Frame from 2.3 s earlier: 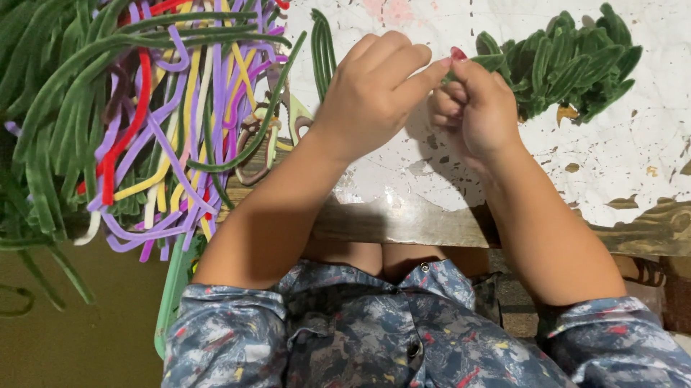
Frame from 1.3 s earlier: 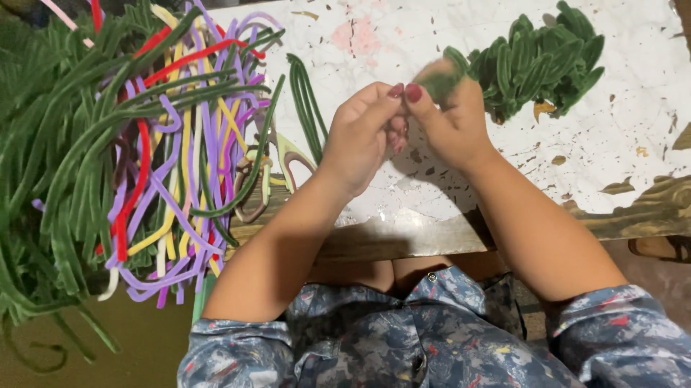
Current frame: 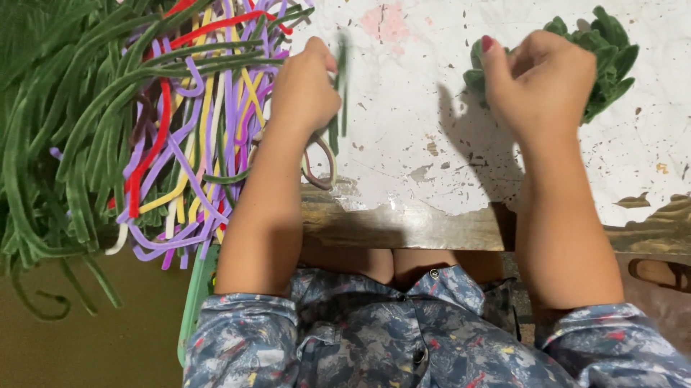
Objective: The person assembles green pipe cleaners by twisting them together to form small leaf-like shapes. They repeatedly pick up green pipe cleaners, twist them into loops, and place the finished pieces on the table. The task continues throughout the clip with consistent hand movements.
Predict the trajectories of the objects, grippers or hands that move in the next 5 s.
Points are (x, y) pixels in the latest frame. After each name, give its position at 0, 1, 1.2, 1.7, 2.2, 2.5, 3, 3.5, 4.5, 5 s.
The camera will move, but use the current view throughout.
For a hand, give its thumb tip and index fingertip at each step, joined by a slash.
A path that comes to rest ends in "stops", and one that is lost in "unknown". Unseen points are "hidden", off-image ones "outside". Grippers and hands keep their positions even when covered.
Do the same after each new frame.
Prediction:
bunch of short green pipe cleaners: (341, 86) (400, 86) (403, 84) (419, 75) (452, 66) (435, 84) (492, 141) (444, 87) (424, 114) (415, 126)
left hand: (312, 104)/(333, 72) (395, 93)/(399, 81) (402, 94)/(393, 89) (380, 51)/(384, 41) (387, 81)/(400, 62) (386, 90)/(400, 93) (445, 134)/(434, 131) (404, 94)/(401, 83) (406, 92)/(428, 91) (412, 99)/(423, 92)
right hand: (490, 41)/(508, 82) (407, 105)/(404, 97) (405, 103)/(402, 89) (416, 91)/(443, 83) (444, 74)/(445, 57) (428, 96)/(428, 80) (481, 164)/(485, 166) (441, 103)/(427, 77) (422, 105)/(430, 125) (436, 131)/(428, 141)

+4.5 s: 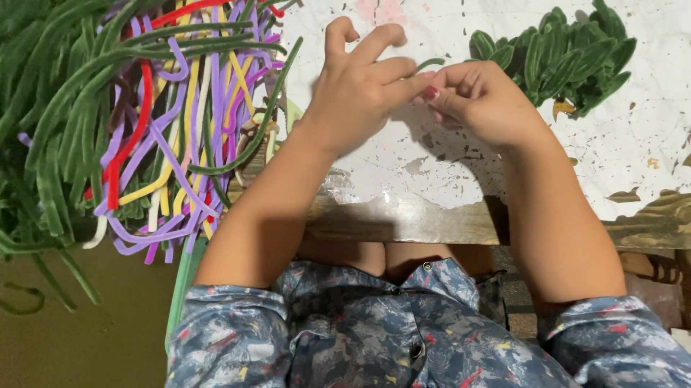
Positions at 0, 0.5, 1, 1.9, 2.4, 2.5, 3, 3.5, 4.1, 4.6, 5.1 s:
bunch of short green pipe cleaners: (425, 102) (414, 115) (415, 91) (438, 83) (422, 109) (424, 99) (428, 124) (427, 108) (430, 98) (430, 92) (435, 87)
left hand: (405, 79)/(429, 79) (412, 86)/(424, 80) (413, 83)/(403, 108) (427, 82)/(430, 81) (433, 75)/(431, 48) (434, 84)/(427, 63) (436, 119)/(441, 74) (434, 109)/(429, 117) (429, 102)/(419, 127) (421, 105)/(415, 107) (430, 106)/(433, 119)
right hand: (421, 93)/(429, 114) (436, 120)/(427, 131) (425, 103)/(425, 121) (424, 100)/(426, 93) (427, 95)/(428, 87) (430, 80)/(430, 75) (426, 93)/(431, 105) (433, 77)/(434, 83) (439, 69)/(442, 82) (430, 78)/(433, 87) (437, 63)/(438, 73)

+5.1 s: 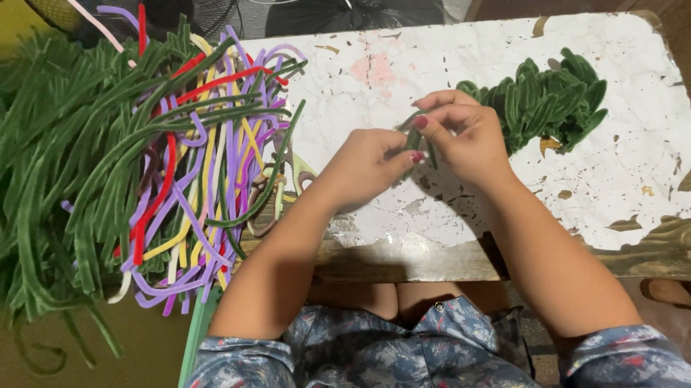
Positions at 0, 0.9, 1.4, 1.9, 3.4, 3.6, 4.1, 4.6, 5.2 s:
bunch of short green pipe cleaners: (415, 138) (415, 137) (432, 137) (458, 126) (468, 129) (478, 125) (451, 125) (469, 127) (456, 126)
left hand: (410, 155)/(416, 165) (411, 160)/(418, 182) (405, 163)/(408, 186) (419, 154)/(418, 100) (426, 144)/(432, 156) (422, 154)/(429, 160) (400, 144)/(402, 151) (406, 140)/(409, 146) (422, 147)/(411, 144)
right hand: (414, 118)/(416, 126) (417, 104)/(406, 114) (410, 119)/(420, 171) (426, 117)/(434, 153) (440, 120)/(439, 150) (451, 110)/(448, 141) (425, 124)/(452, 160) (448, 128)/(476, 165) (424, 125)/(432, 162)

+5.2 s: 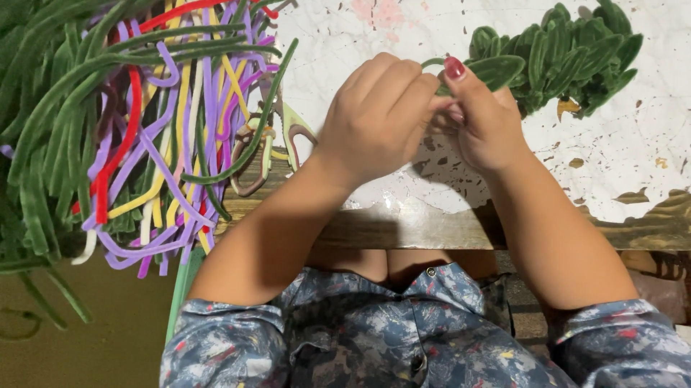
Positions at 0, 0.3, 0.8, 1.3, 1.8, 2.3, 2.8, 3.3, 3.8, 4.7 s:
bunch of short green pipe cleaners: (487, 73) (469, 100) (477, 72) (480, 78) (475, 66) (474, 70) (469, 95) (500, 66) (506, 60) (460, 41)
left hand: (448, 97)/(432, 93) (427, 91)/(423, 113) (428, 87)/(426, 88) (432, 81)/(427, 89) (419, 85)/(442, 72) (426, 94)/(432, 79) (423, 108)/(412, 122) (456, 106)/(454, 119) (452, 108)/(448, 74) (444, 92)/(452, 93)
right hand: (447, 71)/(449, 117) (438, 82)/(442, 122) (441, 71)/(457, 113) (446, 71)/(452, 118) (442, 59)/(464, 113) (439, 64)/(453, 120) (439, 79)/(450, 125) (461, 61)/(477, 107) (471, 54)/(492, 97) (450, 60)/(420, 75)

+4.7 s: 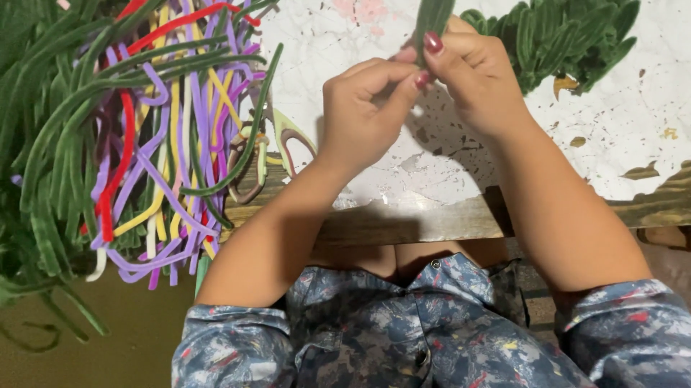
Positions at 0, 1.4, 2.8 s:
bunch of short green pipe cleaners: (432, 24) (378, 67) hidden
long green pipe cleaner: (254, 138) (254, 138) (269, 70)
left hand: (421, 79)/(429, 79) (380, 40)/(382, 60) (239, 94)/(252, 92)
right hand: (423, 45)/(397, 63) (383, 88)/(401, 118) (408, 74)/(396, 47)

